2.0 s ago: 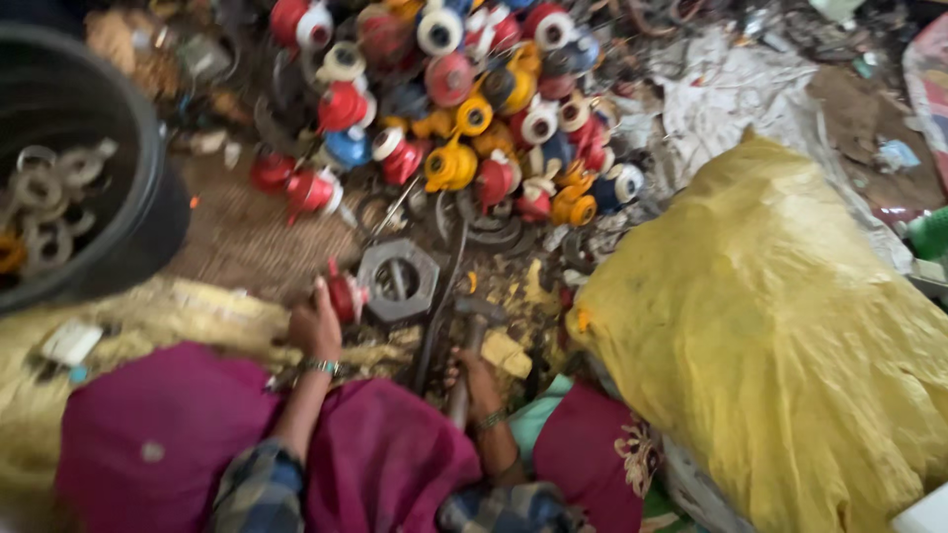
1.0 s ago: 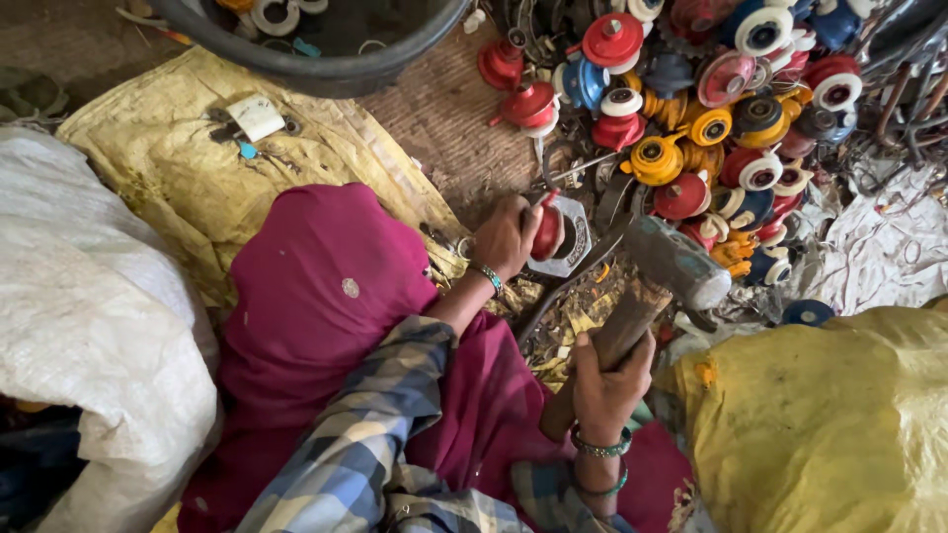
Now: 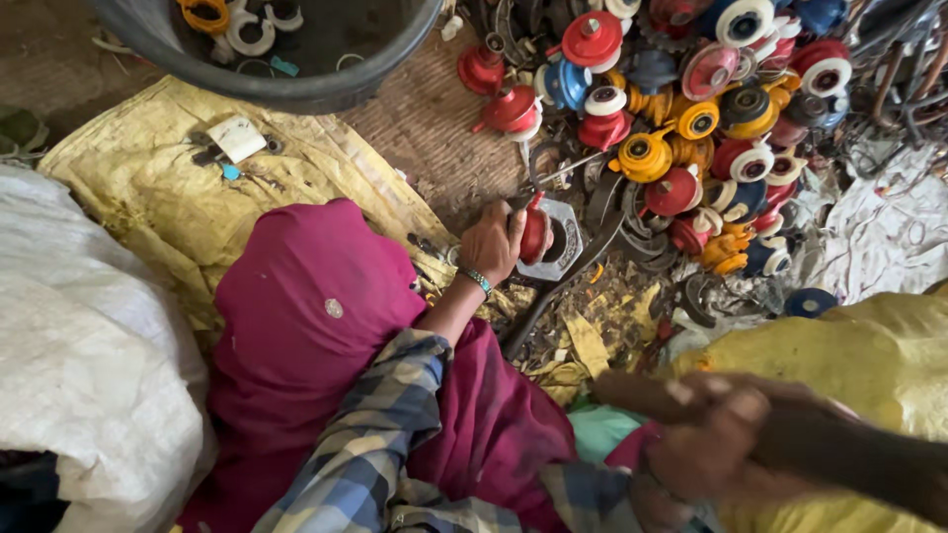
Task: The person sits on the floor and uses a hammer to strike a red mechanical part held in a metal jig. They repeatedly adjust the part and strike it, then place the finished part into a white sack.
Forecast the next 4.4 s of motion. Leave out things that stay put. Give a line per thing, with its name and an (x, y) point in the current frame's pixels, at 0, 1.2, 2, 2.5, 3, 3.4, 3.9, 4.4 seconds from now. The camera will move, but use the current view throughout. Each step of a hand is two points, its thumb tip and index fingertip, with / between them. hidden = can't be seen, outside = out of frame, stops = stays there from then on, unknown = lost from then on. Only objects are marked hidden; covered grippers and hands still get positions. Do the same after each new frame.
wooden-handled hammer: (837, 444) (821, 420) (837, 430) (816, 362) (600, 311) (574, 334) stops
red gas regulator: (533, 234) (531, 234) (528, 233) (527, 230) (515, 214) (515, 220) (524, 216) (517, 219)
left hand: (521, 213)/(508, 216) (519, 212)/(508, 212) (517, 214)/(506, 212) (519, 211)/(505, 205) (508, 197)/(496, 200) (513, 186)/(495, 202) (521, 199)/(496, 197) (510, 194)/(498, 197)
right hand: (692, 385)/(753, 384) (700, 390)/(766, 377) (743, 408)/(818, 393) (677, 375)/(719, 355) (564, 345)/(585, 334) (559, 340)/(553, 338) stops

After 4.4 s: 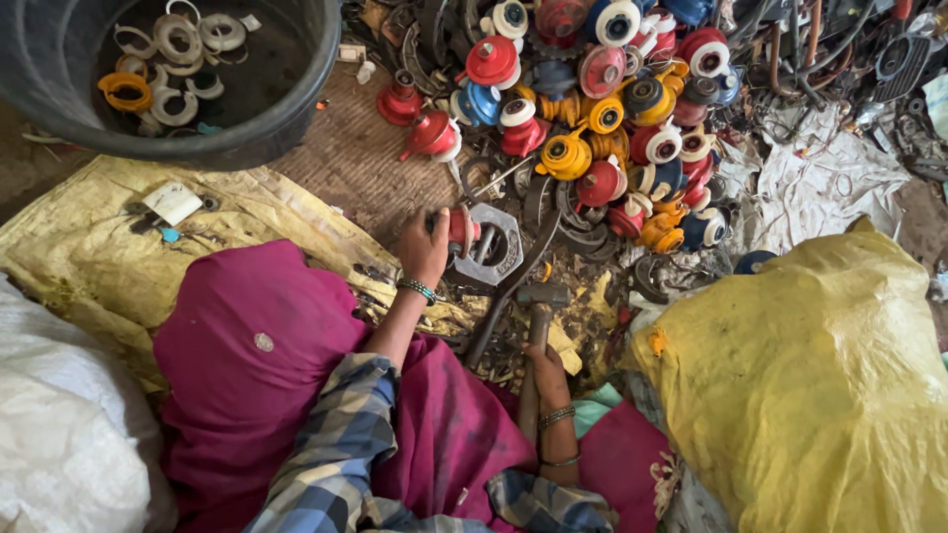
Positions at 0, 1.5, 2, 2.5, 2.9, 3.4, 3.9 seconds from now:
wooden-handled hammer: (538, 333) (746, 301) (533, 293) (589, 280) (532, 318) (537, 330) (537, 329)
left hand: (447, 205)/(439, 211) (460, 218)/(456, 223) (455, 214)/(450, 216) (455, 218)/(451, 222) (450, 214)/(445, 216) (459, 211)/(446, 210) (462, 216)/(451, 209)
right hand: (525, 340)/(522, 341) (629, 346)/(635, 315) (512, 327)/(537, 302) (544, 299)/(574, 286) (519, 344)/(523, 332) (523, 339)/(522, 338) (524, 337)/(523, 335)

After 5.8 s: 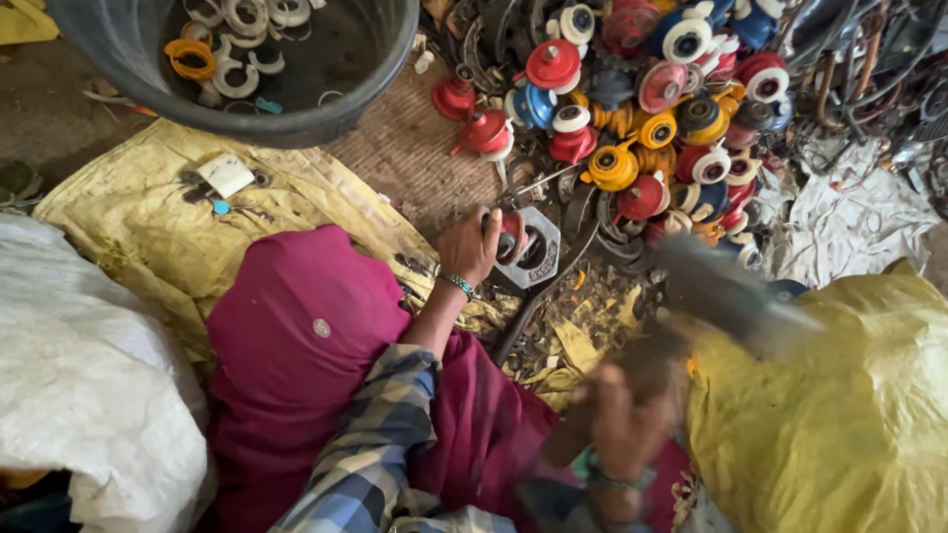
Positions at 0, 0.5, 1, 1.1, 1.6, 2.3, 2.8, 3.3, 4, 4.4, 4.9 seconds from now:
wooden-handled hammer: (681, 335) (568, 296) (579, 287) (554, 293) (821, 338) (772, 323) (814, 354) (780, 323) (797, 338) (558, 292) (819, 382)
left hand: (498, 212)/(487, 222) (502, 214)/(492, 217) (497, 211)/(488, 215) (494, 205)/(487, 207) (497, 214)/(488, 221) (476, 199)/(479, 219) (495, 216)/(490, 225) (492, 214)/(488, 223) (493, 214)/(489, 221) (499, 214)/(496, 216) (491, 214)/(489, 211)
right hand: (605, 365)/(640, 348) (547, 327)/(566, 316) (564, 313)/(586, 291) (537, 320)/(554, 300) (664, 310)/(678, 305) (675, 345)/(711, 328) (725, 345)/(768, 325) (681, 355)/(671, 330) (707, 347)/(716, 339) (539, 307)/(561, 284) (811, 377)/(804, 344)

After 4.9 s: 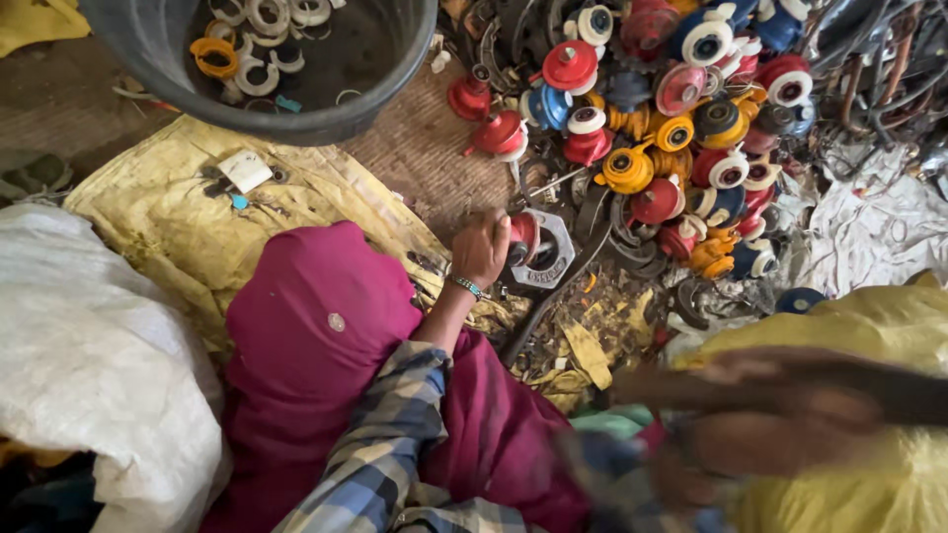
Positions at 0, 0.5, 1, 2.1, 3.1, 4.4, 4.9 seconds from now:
wooden-handled hammer: (837, 392) (603, 324) (833, 374) (593, 325) (569, 335) (567, 338) (573, 331)
red gas regulator: (521, 237) (510, 226) (521, 234) (496, 217) (508, 214) (505, 236) (510, 241)
left hand: (507, 214)/(504, 210) (497, 203)/(494, 212) (503, 221)/(504, 207) (493, 206)/(489, 209) (515, 218)/(504, 202) (495, 209)/(487, 221) (496, 214)/(494, 216)
right hand: (829, 387)/(823, 354) (583, 348)/(585, 346) (779, 386)/(803, 354) (576, 341)/(577, 345) (562, 337)/(550, 342) (558, 342)/(550, 347) (551, 353)/(564, 346)

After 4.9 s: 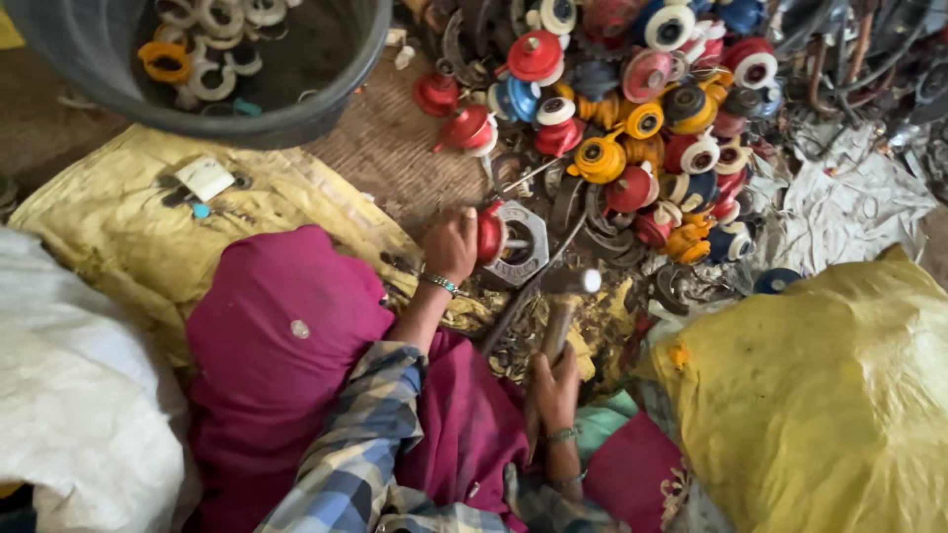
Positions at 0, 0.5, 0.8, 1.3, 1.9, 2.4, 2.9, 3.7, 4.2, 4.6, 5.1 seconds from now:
wooden-handled hammer: (558, 323) (709, 313) (533, 288) (768, 336) (533, 291) (789, 381) (796, 351) (832, 395) (649, 291) (752, 328) (550, 300)
right hand: (537, 346)/(550, 338) (601, 323)/(636, 308) (518, 325)/(536, 306) (645, 349)/(694, 334) (523, 324)/(550, 303) (663, 355)/(699, 334) (694, 355)/(710, 322) (809, 388)/(824, 338) (604, 326)/(603, 304) (657, 345)/(663, 333) (536, 318)/(546, 317)

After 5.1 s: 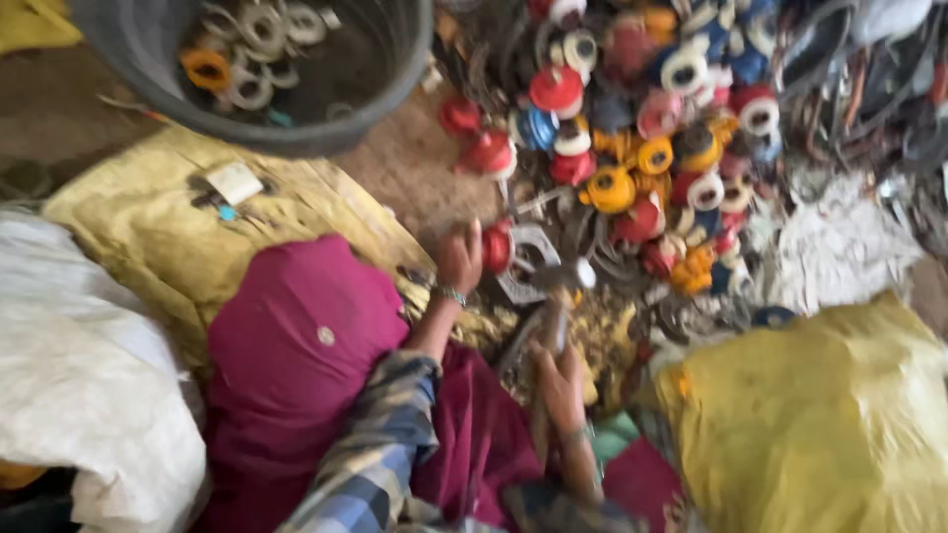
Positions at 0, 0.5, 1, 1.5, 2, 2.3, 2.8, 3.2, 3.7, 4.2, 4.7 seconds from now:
wooden-handled hammer: (554, 323) (801, 401) (709, 328) (563, 327) (561, 347) stops
red gas regulator: (495, 247) (506, 255) (510, 258) (513, 256) (505, 247) (504, 238) (490, 262) (507, 261) (490, 248) (486, 246) (485, 256)
left hand: (480, 216)/(482, 227) (485, 223)/(491, 232) (494, 226)/(496, 240) (496, 226)/(496, 225) (511, 227)/(490, 219) (515, 261)/(491, 198) (493, 219)/(483, 237) (508, 250)/(508, 232) (471, 214)/(476, 242) (466, 203)/(478, 223) (464, 202)/(473, 219)
right hand: (540, 340)/(549, 339) (733, 394)/(764, 365) (646, 363)/(655, 353) (548, 349)/(562, 332) (548, 346)/(545, 352) stops

